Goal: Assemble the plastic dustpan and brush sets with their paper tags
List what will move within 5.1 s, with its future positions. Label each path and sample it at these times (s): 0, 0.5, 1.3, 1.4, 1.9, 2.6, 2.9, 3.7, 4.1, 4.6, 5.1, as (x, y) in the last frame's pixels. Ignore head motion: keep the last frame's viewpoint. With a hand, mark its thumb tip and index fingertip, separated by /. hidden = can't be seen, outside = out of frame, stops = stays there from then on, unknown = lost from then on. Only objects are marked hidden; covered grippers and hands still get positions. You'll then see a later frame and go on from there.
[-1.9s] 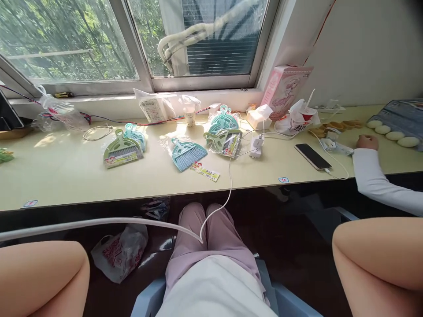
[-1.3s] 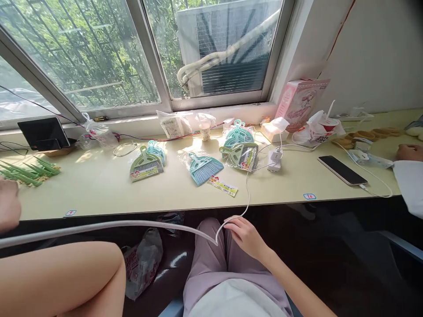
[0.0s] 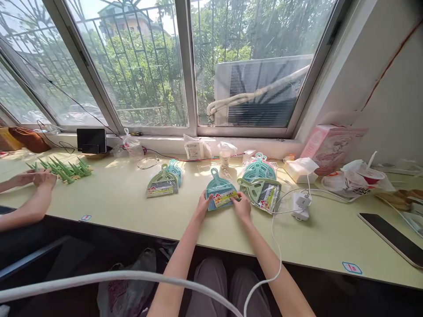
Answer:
blue dustpan and brush set: (220, 191) (217, 186) (228, 186) (230, 186) (227, 189) (217, 197) (223, 191) (223, 191) (224, 192) (229, 192) (230, 190)
yellow printed paper tag: (224, 199) (219, 192) (231, 193) (233, 194) (235, 195) (223, 203) (228, 197) (226, 202) (228, 203) (238, 202) (236, 200)
left hand: (214, 196)/(213, 191) (215, 196)/(207, 188) (218, 197)/(218, 188) (221, 200)/(220, 189) (203, 194)/(219, 188) (225, 189)/(233, 191) (202, 188)/(208, 184) (221, 198)/(208, 185) (223, 200)/(210, 185) (223, 205)/(206, 192) (231, 201)/(233, 190)
right hand: (231, 198)/(234, 196) (231, 195)/(233, 193) (232, 195)/(231, 195) (234, 194)/(234, 195) (234, 197)/(232, 197) (228, 202)/(226, 202) (230, 198)/(231, 198) (237, 195)/(238, 196) (233, 196)/(234, 195) (238, 195)/(240, 193) (238, 196)/(240, 193)

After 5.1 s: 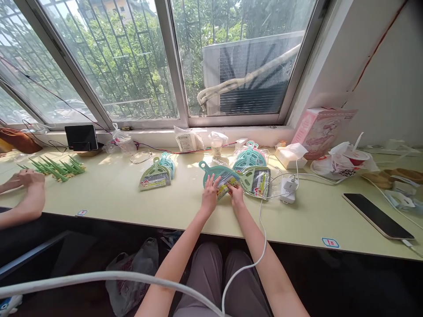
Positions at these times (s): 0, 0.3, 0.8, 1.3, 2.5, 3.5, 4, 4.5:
blue dustpan and brush set: (218, 179) (218, 179) (215, 182) (217, 179) (228, 178) (220, 179) (201, 186) (201, 197)
yellow printed paper tag: (224, 188) (227, 186) hidden hidden (232, 186) (224, 186) (204, 191) (203, 202)
clear plastic bag: hidden hidden hidden hidden (228, 178) (220, 179) (200, 186) (201, 197)
left hand: (219, 189)/(222, 178) (224, 185)/(225, 177) (228, 182)/(231, 174) (231, 186)/(237, 181) (229, 197)/(226, 197) (224, 197)/(222, 192) (200, 197)/(200, 193) (196, 199)/(201, 198)
right hand: (226, 184)/(229, 181) (226, 183)/(229, 181) (225, 185)/(228, 184) (226, 182)/(229, 180) (236, 180)/(238, 179) (230, 183)/(232, 180) (219, 193)/(218, 189) (216, 202)/(217, 203)

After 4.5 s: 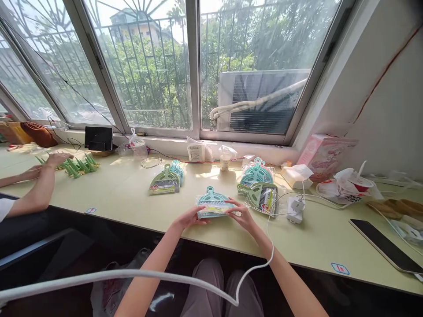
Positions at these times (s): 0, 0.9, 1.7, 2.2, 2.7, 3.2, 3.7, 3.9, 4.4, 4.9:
blue dustpan and brush set: (213, 203) (220, 201) (223, 196) (263, 175) (261, 182) stops
yellow printed paper tag: (213, 210) (219, 211) (222, 205) (256, 179) (257, 187) stops
clear plastic bag: (212, 203) (219, 200) (223, 196) (263, 175) (261, 182) stops
green dustpan: (165, 180) (165, 180) (165, 180) (165, 180) (165, 180) (164, 182) (200, 182) (225, 185) (224, 187) (229, 188)
green brush with grey bristles: (165, 180) (165, 180) (165, 180) (165, 180) (165, 180) (164, 182) (200, 184) (226, 187) (224, 187) (230, 190)
yellow printed paper tag: (163, 188) (163, 188) (163, 188) (163, 188) (163, 188) (165, 190) (200, 194) (226, 195) (224, 195) (230, 198)
clear plastic bag: (165, 182) (165, 182) (165, 182) (165, 182) (165, 182) (164, 184) (200, 185) (226, 188) (224, 190) (229, 192)
left hand: (206, 206)/(210, 205) (212, 212)/(213, 201) (211, 199)/(210, 200) (198, 191)/(203, 192) (183, 192)/(184, 187) (160, 195)/(153, 192) (194, 199)/(192, 194) (221, 201)/(219, 196) (221, 204)/(219, 196) (225, 207)/(223, 199)
right hand: (227, 211)/(227, 211) (230, 205)/(235, 193) (235, 205)/(233, 200) (267, 186)/(271, 185) (233, 202)/(229, 195) (226, 210)/(221, 212) (227, 210)/(221, 201) (227, 210)/(221, 205) (227, 207)/(223, 207) (237, 200)/(237, 205)

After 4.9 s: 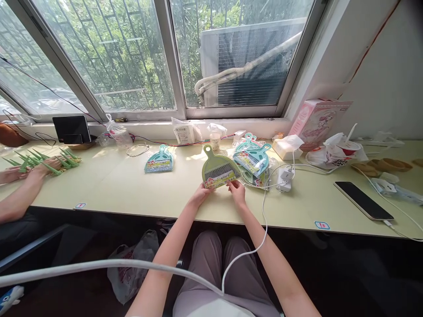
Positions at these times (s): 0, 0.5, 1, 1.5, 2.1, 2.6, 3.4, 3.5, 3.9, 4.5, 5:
green dustpan: (219, 169) (219, 175) (214, 179) (214, 178) (196, 174) (199, 175) (204, 184) (204, 187) (203, 183) (204, 186) (206, 187)
green brush with grey bristles: (219, 171) (219, 176) (215, 179) (215, 178) (201, 177) (204, 173) (247, 191) (246, 191) (246, 191) (205, 187) (206, 188)
yellow printed paper tag: (220, 179) (221, 185) (221, 190) (218, 189) (218, 202) stops
clear plastic bag: (219, 173) (216, 184) (158, 160) (152, 178) stops
left hand: (216, 188)/(214, 180) (201, 172)/(209, 171) (152, 166)/(156, 159) unknown
right hand: (227, 179)/(228, 185) (228, 182)/(229, 182) (225, 184)/(225, 183) (223, 184)/(223, 184) (214, 180)/(213, 171) (206, 174)/(209, 162) (244, 176)/(240, 174) (250, 179)/(248, 177) (256, 181)/(254, 182) (212, 176)/(211, 174) (209, 175)/(209, 174)

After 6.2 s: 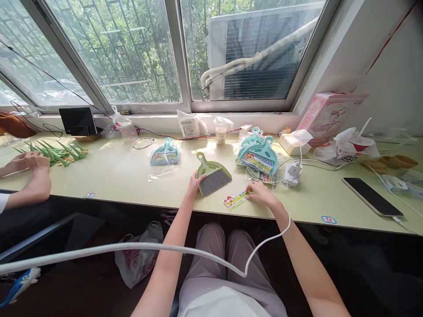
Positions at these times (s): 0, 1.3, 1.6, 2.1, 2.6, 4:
yellow printed paper tag: (237, 199) (215, 178) (216, 178) (216, 177) (217, 177) (221, 173)
right hand: (248, 198)/(246, 193) (221, 180)/(222, 169) (221, 178)/(224, 170) (221, 178)/(222, 172) (222, 177)/(227, 167) (219, 175)/(218, 174)

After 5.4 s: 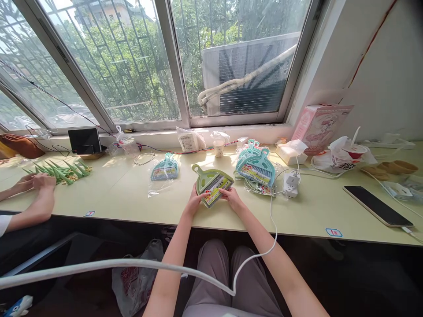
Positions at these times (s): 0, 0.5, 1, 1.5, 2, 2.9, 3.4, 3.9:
green dustpan: (212, 184) (212, 184) (212, 185) (212, 184) (214, 182) (214, 183) (208, 193) (212, 188)
green brush with grey bristles: (212, 183) (212, 183) (212, 184) (212, 183) (214, 181) (214, 182) (209, 193) (212, 187)
clear plastic bag: (161, 184) (161, 184) (161, 184) (161, 184) (161, 184) (186, 177) (184, 181) (197, 178)
left hand: (209, 194)/(203, 180) (209, 193)/(202, 180) (209, 193)/(203, 181) (209, 192)/(204, 180) (184, 182)/(169, 178) (185, 181)/(187, 179) (181, 179)/(183, 178) (196, 182)/(198, 177)

